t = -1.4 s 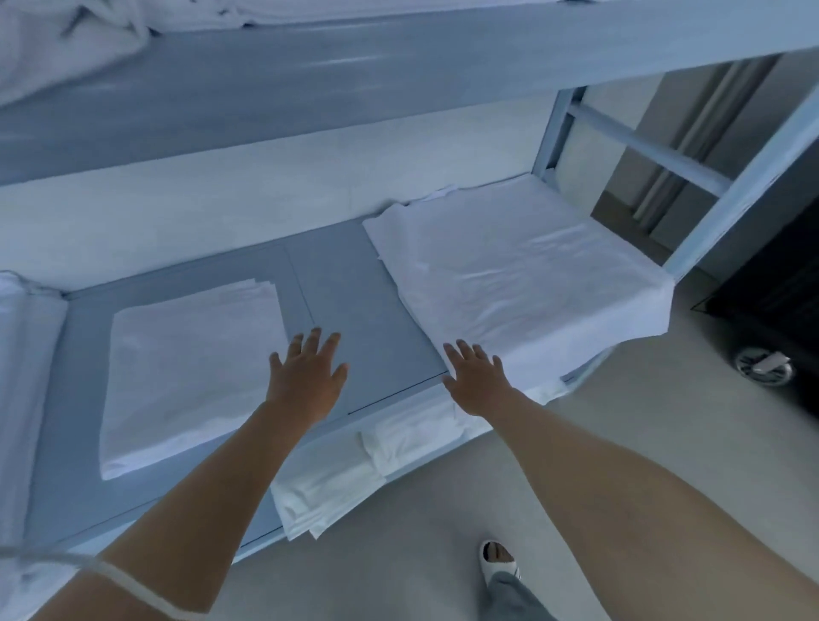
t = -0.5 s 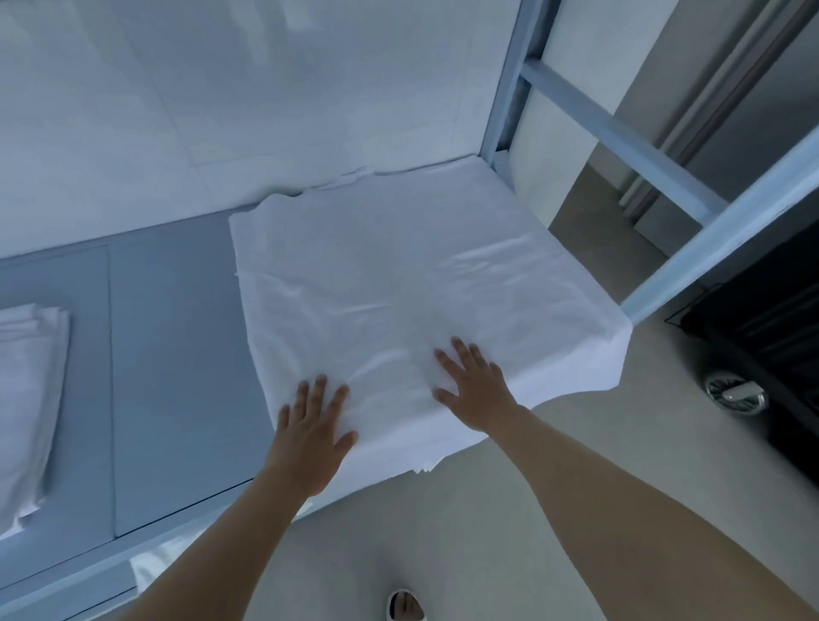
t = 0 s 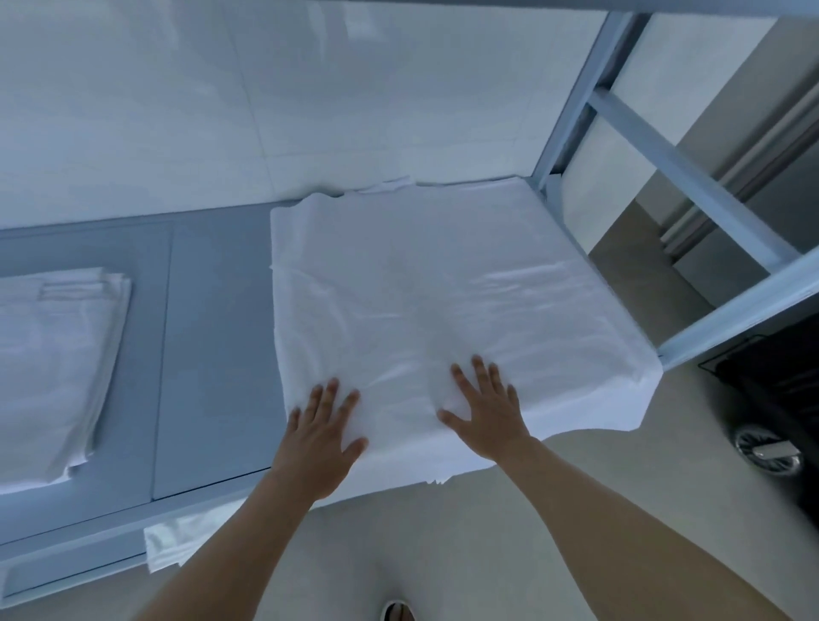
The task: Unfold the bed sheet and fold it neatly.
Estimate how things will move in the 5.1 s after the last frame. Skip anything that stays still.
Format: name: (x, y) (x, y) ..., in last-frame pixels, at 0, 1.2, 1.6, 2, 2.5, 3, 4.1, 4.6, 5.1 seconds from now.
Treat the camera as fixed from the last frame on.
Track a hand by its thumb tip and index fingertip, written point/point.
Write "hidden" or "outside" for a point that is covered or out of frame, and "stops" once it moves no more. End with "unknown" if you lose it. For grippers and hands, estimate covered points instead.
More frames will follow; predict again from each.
white bed sheet: (442, 320) (324, 349) (339, 351) (339, 351) (337, 352) (334, 337) (387, 340) (409, 315) (418, 318)
left hand: (361, 434)/(349, 386) (275, 512)/(257, 446) (293, 473)/(281, 429) (224, 471)/(151, 455) (219, 465)/(184, 464) (233, 471)/(229, 445) (300, 419)/(295, 396) (518, 340)/(509, 313) (535, 380)/(540, 361)
right hand: (439, 410)/(455, 363) (319, 454)/(344, 397) (344, 449)/(349, 404) (331, 449)/(318, 419) (312, 458)/(292, 425) (181, 390)/(206, 341) (271, 268)/(243, 234) (452, 209)/(453, 172) (500, 301)/(504, 270)

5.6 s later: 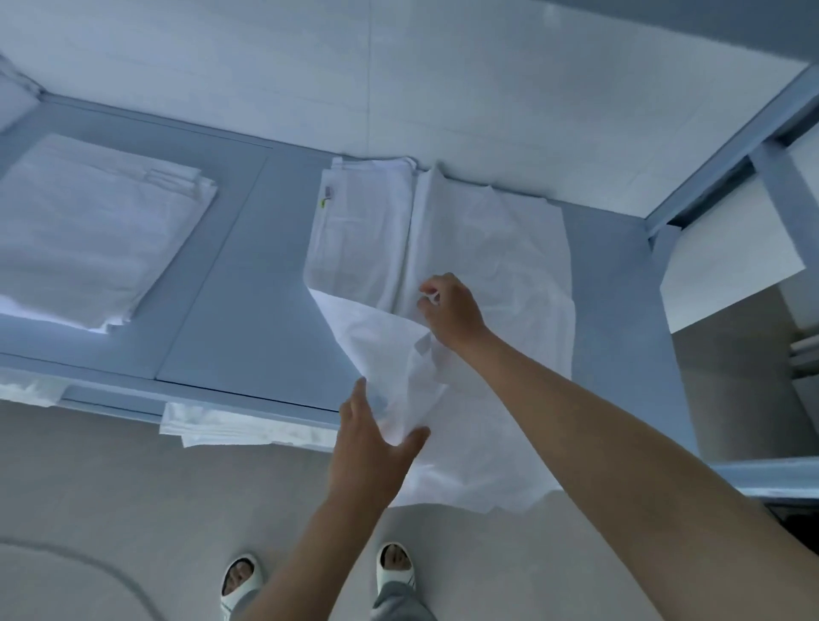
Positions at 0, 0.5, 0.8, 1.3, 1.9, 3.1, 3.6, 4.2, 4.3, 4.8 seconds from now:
white bed sheet: (442, 333) (435, 317) (469, 331) (486, 339) (474, 329) (461, 344) (458, 355) (459, 342) (459, 341) (459, 350)
left hand: (427, 427)/(372, 375) (397, 425)/(403, 401) (448, 454)/(459, 449) (461, 501)/(459, 451) (372, 457)/(381, 432) (298, 477)/(337, 398) (301, 475)/(355, 440) (369, 449)/(349, 413) (375, 436)/(357, 416) (365, 430)/(361, 448)
right hand: (431, 305)/(429, 299) (350, 309)/(353, 306) (500, 281)/(502, 290) (527, 378)/(529, 398) (424, 346)/(448, 342) (450, 474)/(459, 464) (509, 477)/(527, 471) (403, 402)/(448, 384) (389, 411)/(429, 385) (508, 450)/(548, 457)

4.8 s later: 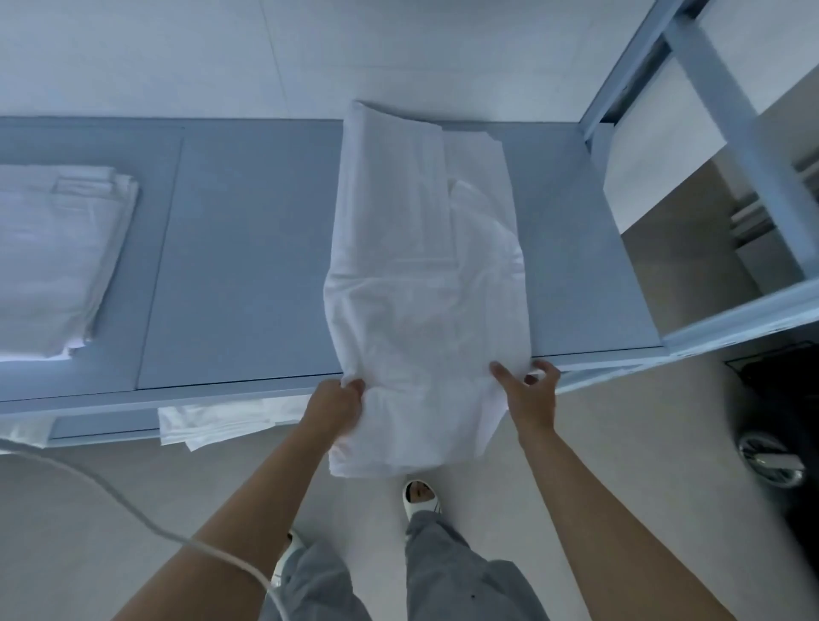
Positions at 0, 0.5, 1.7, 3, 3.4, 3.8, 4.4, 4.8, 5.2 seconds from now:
white bed sheet: (426, 288) (429, 302) (429, 279) (425, 285) (419, 291) (424, 300) (425, 299) (441, 300) (434, 297)
left hand: (356, 383)/(356, 400) (347, 399)/(349, 416) (411, 378)/(407, 334) (400, 329)/(390, 299) (402, 328)/(390, 290) (402, 356)/(385, 312) (383, 266)/(374, 235) (395, 286)/(384, 251) (392, 289)/(386, 254)
right hand: (490, 367)/(527, 365) (496, 345)/(509, 343) (450, 315)/(453, 295) (448, 174)/(458, 154) (379, 238)/(374, 204) (365, 245)/(370, 215) (397, 269)/(399, 236) (406, 292)/(408, 256) (359, 228)/(359, 199)

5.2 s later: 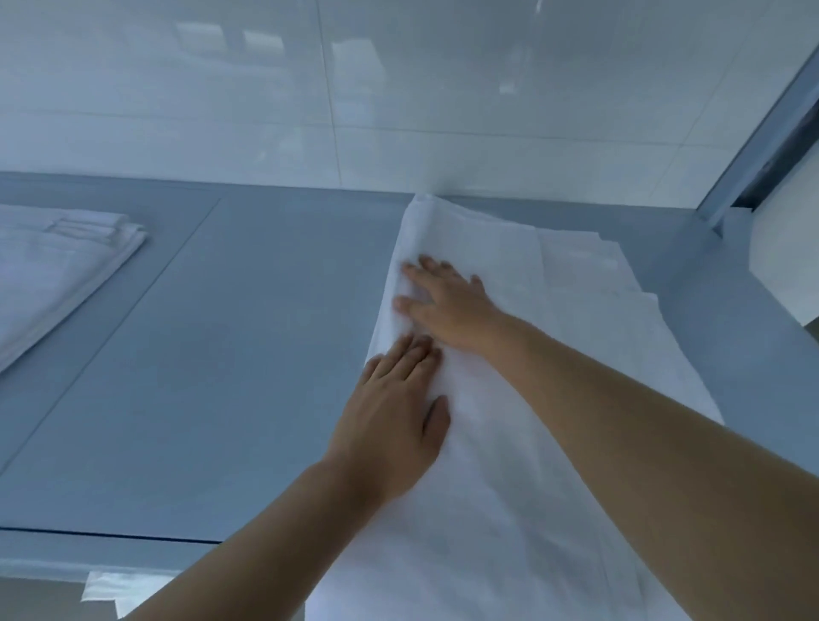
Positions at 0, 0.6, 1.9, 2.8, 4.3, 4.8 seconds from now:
white bed sheet: (512, 416) (501, 411) (519, 448) (530, 508) (533, 519) outside
left hand: (442, 392)/(438, 337) (441, 392)/(435, 337) (446, 395)/(437, 342) (491, 563)/(469, 449) (419, 594)/(463, 521) outside
right hand: (400, 300)/(407, 265) (395, 251)/(402, 227) (569, 366)/(570, 320) (599, 543)/(585, 455) outside/(582, 505) outside

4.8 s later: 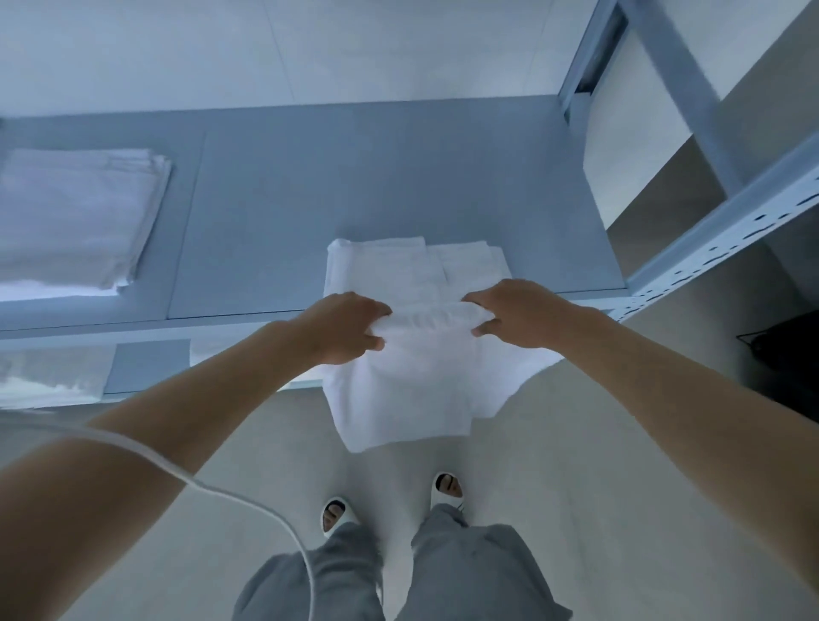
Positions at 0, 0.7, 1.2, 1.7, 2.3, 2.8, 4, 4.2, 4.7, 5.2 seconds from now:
white bed sheet: (422, 339) (469, 284) (424, 258) (413, 247) (417, 227) (415, 225) (391, 234) (389, 235) (384, 240) (368, 232)
left hand: (382, 338)/(389, 317) (384, 202)/(377, 191) (343, 287)/(373, 248) (363, 279)/(363, 234) (418, 277)/(407, 265) (344, 269)/(382, 240) (370, 241)/(361, 211) (357, 229)/(336, 206) (361, 246)/(343, 218) (340, 232)/(324, 205)
right hand: (470, 328)/(459, 298) (513, 149)/(507, 138) (461, 283)/(462, 251) (440, 270)/(438, 242) (442, 278)/(433, 251) (456, 292)/(448, 242) (454, 278)/(421, 253) (451, 287)/(424, 252) (400, 254)/(399, 222) (382, 246)/(383, 215)

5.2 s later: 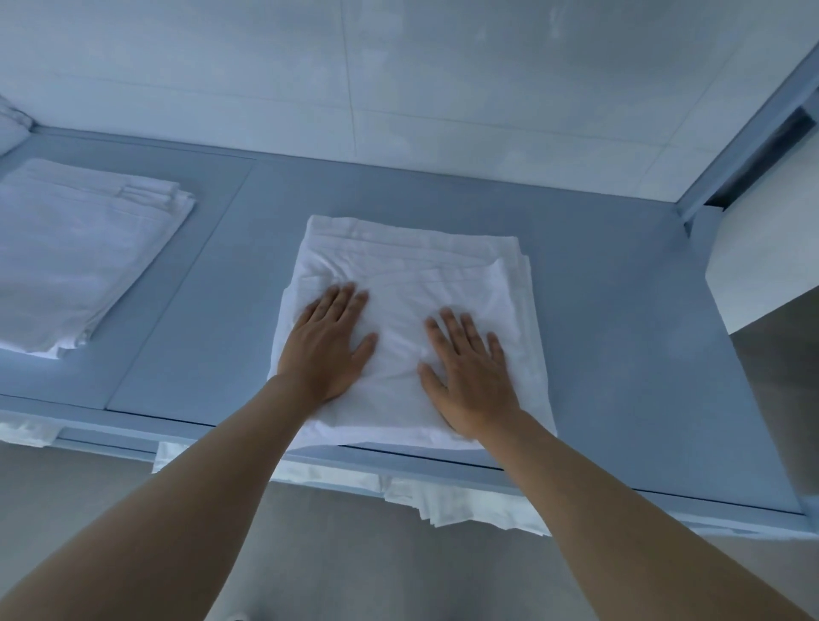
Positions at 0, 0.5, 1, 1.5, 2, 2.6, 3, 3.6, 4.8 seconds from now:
white bed sheet: (409, 327) (378, 298) (409, 299) (409, 299) (409, 299) (409, 299) (409, 299) (409, 299) hidden
folded white bed sheet: (77, 250) (77, 250) (77, 250) (77, 250) (99, 273) (128, 324) (134, 331) (140, 286) (375, 296)
left hand: (372, 333)/(360, 290) (337, 294)/(331, 258) (138, 272)/(146, 233) outside outside outside (6, 333)/outside outside (267, 323)/(274, 287)
right hand: (426, 364)/(435, 319) (386, 324)/(399, 284) (213, 295)/(228, 265) (36, 286)/(93, 253) (77, 307)/(115, 272) (104, 341)/(190, 306) (94, 323)/(179, 294) (116, 275)/(164, 242) (405, 328)/(427, 296)

